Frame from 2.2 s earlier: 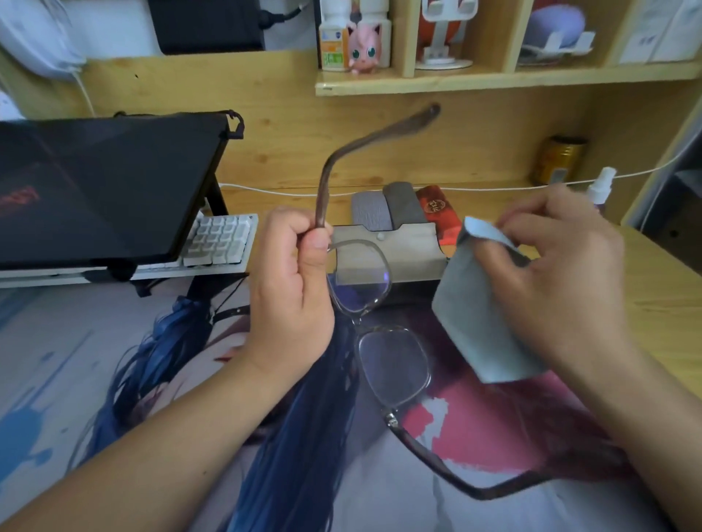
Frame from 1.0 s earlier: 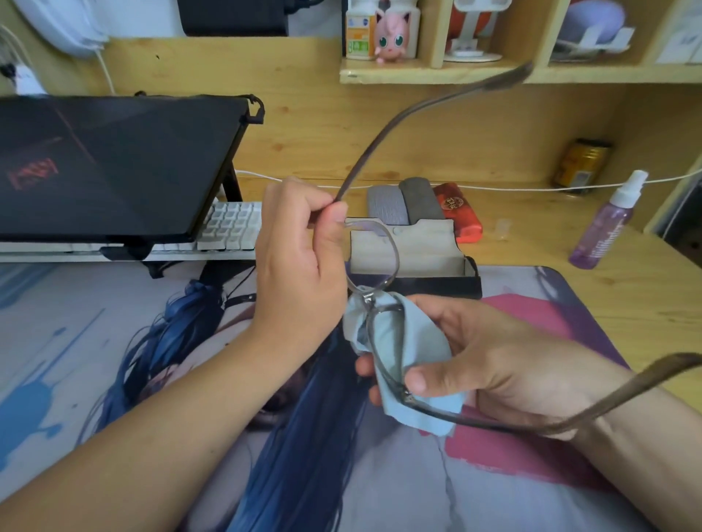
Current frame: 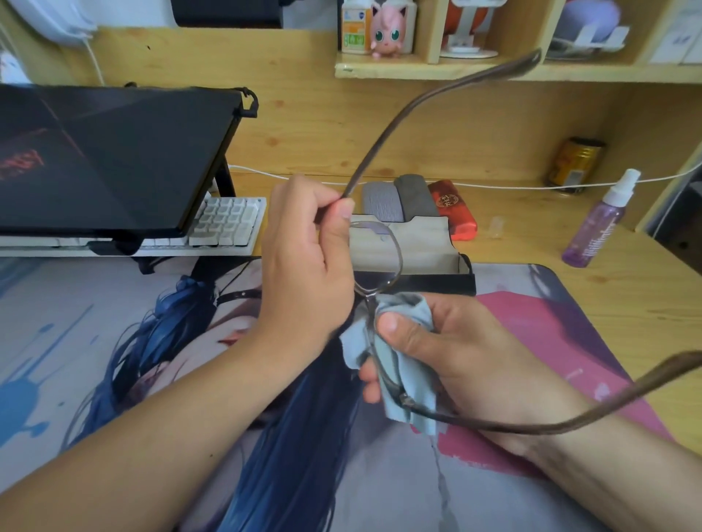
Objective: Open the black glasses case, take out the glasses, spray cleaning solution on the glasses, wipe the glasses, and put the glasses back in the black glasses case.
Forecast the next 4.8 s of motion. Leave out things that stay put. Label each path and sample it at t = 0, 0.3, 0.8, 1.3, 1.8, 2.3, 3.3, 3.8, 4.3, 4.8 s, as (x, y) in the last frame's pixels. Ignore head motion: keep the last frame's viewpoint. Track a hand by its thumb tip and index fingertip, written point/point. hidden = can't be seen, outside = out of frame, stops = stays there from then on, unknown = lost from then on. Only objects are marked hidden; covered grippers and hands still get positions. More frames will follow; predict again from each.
thin-framed eyeglasses: (370, 301) (379, 308) (367, 283) (338, 260) (335, 279) (354, 294) (383, 310) (350, 285) (321, 272) (342, 286)
light blue cleaning cloth: (397, 360) (404, 357) (395, 332) (411, 338) (395, 299) (397, 330) (415, 347) (403, 334) (432, 321) (389, 353)
left hand: (332, 197)/(336, 211) (348, 209)/(353, 224) (313, 191)/(318, 205) (272, 172)/(282, 181) (281, 183)/(292, 192) (317, 189)/(326, 199) (358, 206)/(359, 222) (304, 187)/(309, 202) (263, 175)/(270, 185) (298, 182)/(310, 200)
right hand: (379, 318)/(361, 340) (378, 383)/(359, 350) (394, 303)/(356, 308) (405, 352)/(366, 328) (423, 298)/(378, 269) (378, 368)/(368, 312) (368, 338)/(415, 366) (390, 293)/(383, 307) (428, 343)/(394, 308) (371, 372)/(355, 353)

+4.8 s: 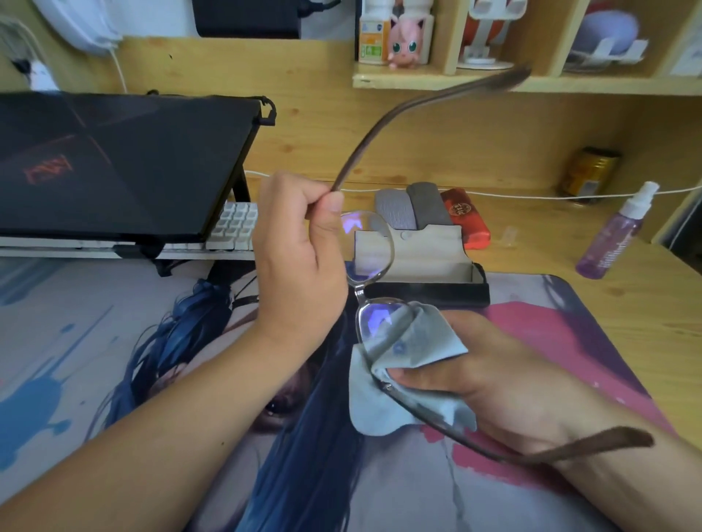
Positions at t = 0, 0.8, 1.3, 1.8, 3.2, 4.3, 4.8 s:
thin-framed eyeglasses: (360, 294) (345, 264) (362, 341) (380, 365) (353, 292) (389, 282) (363, 303)
light blue cleaning cloth: (406, 362) (435, 344) (462, 306) (433, 349) (427, 353) (430, 326) (514, 272)
left hand: (319, 191)/(330, 209) (295, 185)/(304, 198) (402, 244)/(414, 250) (425, 262)/(415, 279) (310, 195)/(321, 206) (327, 199)/(333, 214) (332, 204)/(345, 211)
right hand: (388, 381)/(371, 361) (430, 316)/(416, 326) (459, 282)/(432, 282) (408, 355)/(393, 328) (422, 332)/(394, 339) (428, 284)/(420, 284) (499, 241)/(514, 201)

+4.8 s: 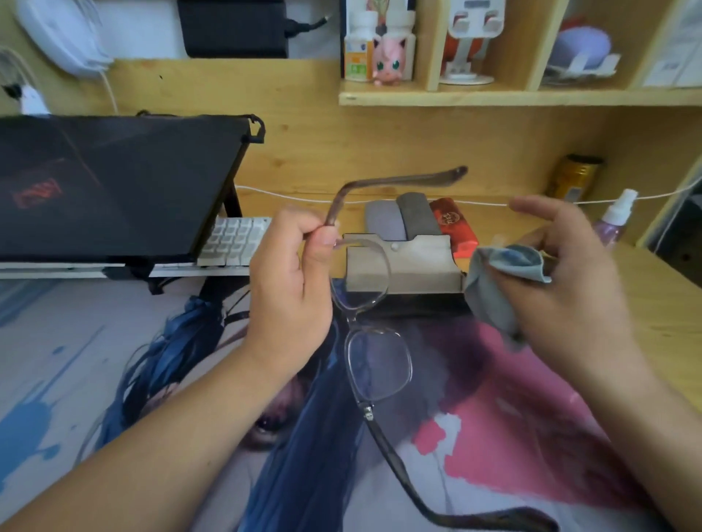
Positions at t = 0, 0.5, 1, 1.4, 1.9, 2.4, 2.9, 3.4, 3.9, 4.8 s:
thin-framed eyeglasses: (352, 320) (385, 359) (373, 357) (382, 382) (388, 391) (424, 371) (338, 371) (463, 327) (418, 241) (413, 304)
light blue cleaning cloth: (499, 285) (507, 333) (390, 320) (416, 365) (420, 368) (433, 311) (473, 358) stops
left hand: (320, 223)/(333, 231) (367, 249)/(370, 264) (366, 262)/(370, 265) (402, 272)/(400, 292) (411, 278)/(407, 301) (401, 263)/(395, 286) (390, 280)/(400, 287) (356, 299)/(383, 273) (339, 243)/(356, 223) (329, 287)/(373, 260)
right hand: (484, 254)/(497, 216) (494, 252)/(522, 266) (444, 308)/(398, 308) (400, 349)/(399, 328) (408, 384)/(389, 330) (450, 290)/(450, 288) (487, 312)/(463, 253) (521, 233)/(523, 274) (518, 246)/(516, 245) (523, 248)/(526, 195)

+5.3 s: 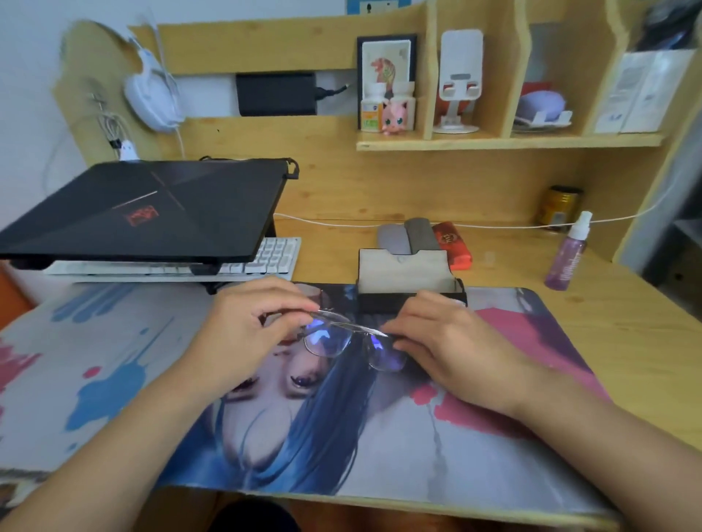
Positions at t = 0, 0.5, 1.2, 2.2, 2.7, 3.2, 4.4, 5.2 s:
thin-framed eyeglasses: (360, 332) (349, 347) (359, 345) stops
light blue cleaning cloth: (464, 345) (464, 345) (478, 300) (483, 302) (513, 306) (528, 397) (503, 405) (522, 337)
left hand: (306, 316)/(317, 311) (320, 331)/(324, 338) (475, 280)/(500, 238) (511, 256)/(485, 269) (522, 256)/(526, 251) (488, 309)/(484, 308) (457, 361)/(488, 382) (504, 295)/(498, 298)
right hand: (398, 336)/(383, 327) (419, 294)/(436, 304) (509, 233)/(479, 234) (522, 217)/(513, 240) (607, 288)/(567, 299) (573, 303)/(572, 318) (605, 374)/(567, 379) (585, 293)/(563, 281)

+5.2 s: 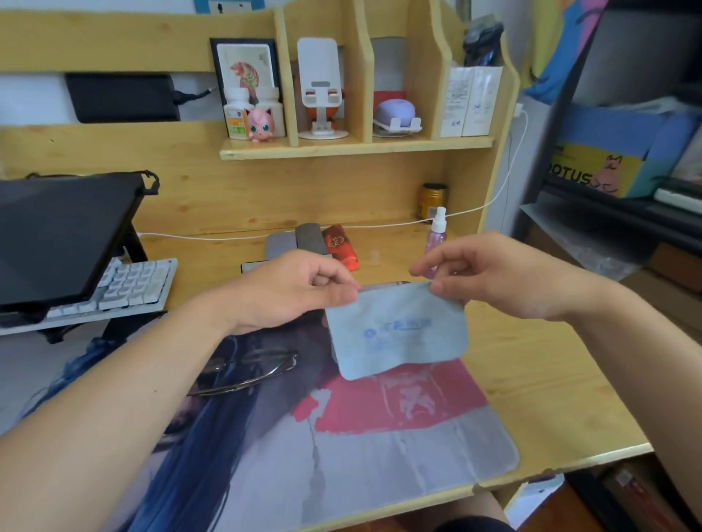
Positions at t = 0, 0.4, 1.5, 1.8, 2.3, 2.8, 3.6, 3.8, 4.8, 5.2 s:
thin-framed eyeglasses: (241, 371) (241, 371) (241, 371) (241, 371) (241, 371) (241, 371) (235, 368) (235, 370) (315, 227) (307, 298)
light blue cleaning cloth: (397, 329) (382, 287) (388, 362) (358, 324) (290, 294) hidden hidden hidden hidden hidden
left hand: (360, 298)/(361, 300) (345, 265)/(343, 276) (363, 351)/(345, 360) (337, 311)/(341, 323) (244, 295)/(262, 296) (252, 300)/(264, 309) (169, 391)/(173, 368) (167, 401)/(155, 401) (289, 278)/(290, 277) (214, 278)/(224, 275)
right hand: (430, 284)/(412, 275) (419, 264)/(416, 272) (371, 380)/(383, 366) (382, 316)/(386, 327) (342, 286)/(313, 289) (340, 288)/(319, 304) (282, 362)/(306, 351) (285, 366)/(308, 364) (305, 237)/(301, 235) (296, 292)/(289, 292)

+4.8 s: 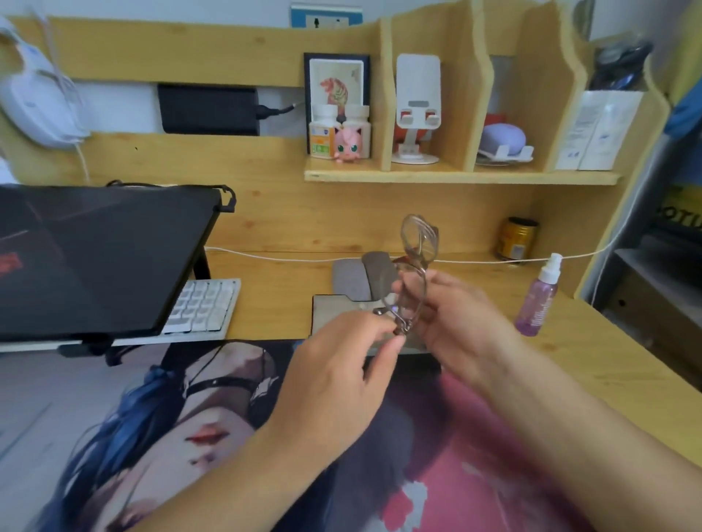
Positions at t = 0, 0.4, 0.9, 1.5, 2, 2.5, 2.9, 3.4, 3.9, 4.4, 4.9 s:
thin-framed eyeglasses: (412, 269) (384, 343) (378, 348) hidden hidden hidden hidden hidden hidden hidden hidden
black glasses case: (356, 316) (356, 316) (366, 340) (378, 356) (354, 367) (303, 283) (313, 286) stops
purple spray bottle: (539, 298) (539, 298) (539, 298) (539, 298) (539, 298) (539, 298) (539, 298) (453, 309) (355, 337) (364, 351) (398, 254)
small clear bottle cap: (455, 301) (455, 301) (455, 301) (455, 301) (455, 301) (455, 301) hidden hidden hidden (396, 327) (440, 205)
left hand: (390, 335)/(387, 331) (284, 311)/(296, 309) (309, 310)/(316, 300) (306, 297)/(340, 311) (311, 360)/(347, 333) (251, 324)/(277, 299) (296, 327)/(323, 304) (417, 362)/(406, 299) (371, 340)/(345, 351) (376, 355)/(357, 353) (368, 331)/(344, 280)
right hand: (400, 279)/(397, 278) (373, 337)/(365, 336) (400, 315)/(370, 344) (463, 288)/(428, 298) (373, 427)/(350, 350) (280, 313)/(314, 284) (452, 288)/(469, 262) (435, 307)/(441, 317) (462, 299)/(451, 295) (391, 327)/(396, 318) (430, 214)/(434, 189)

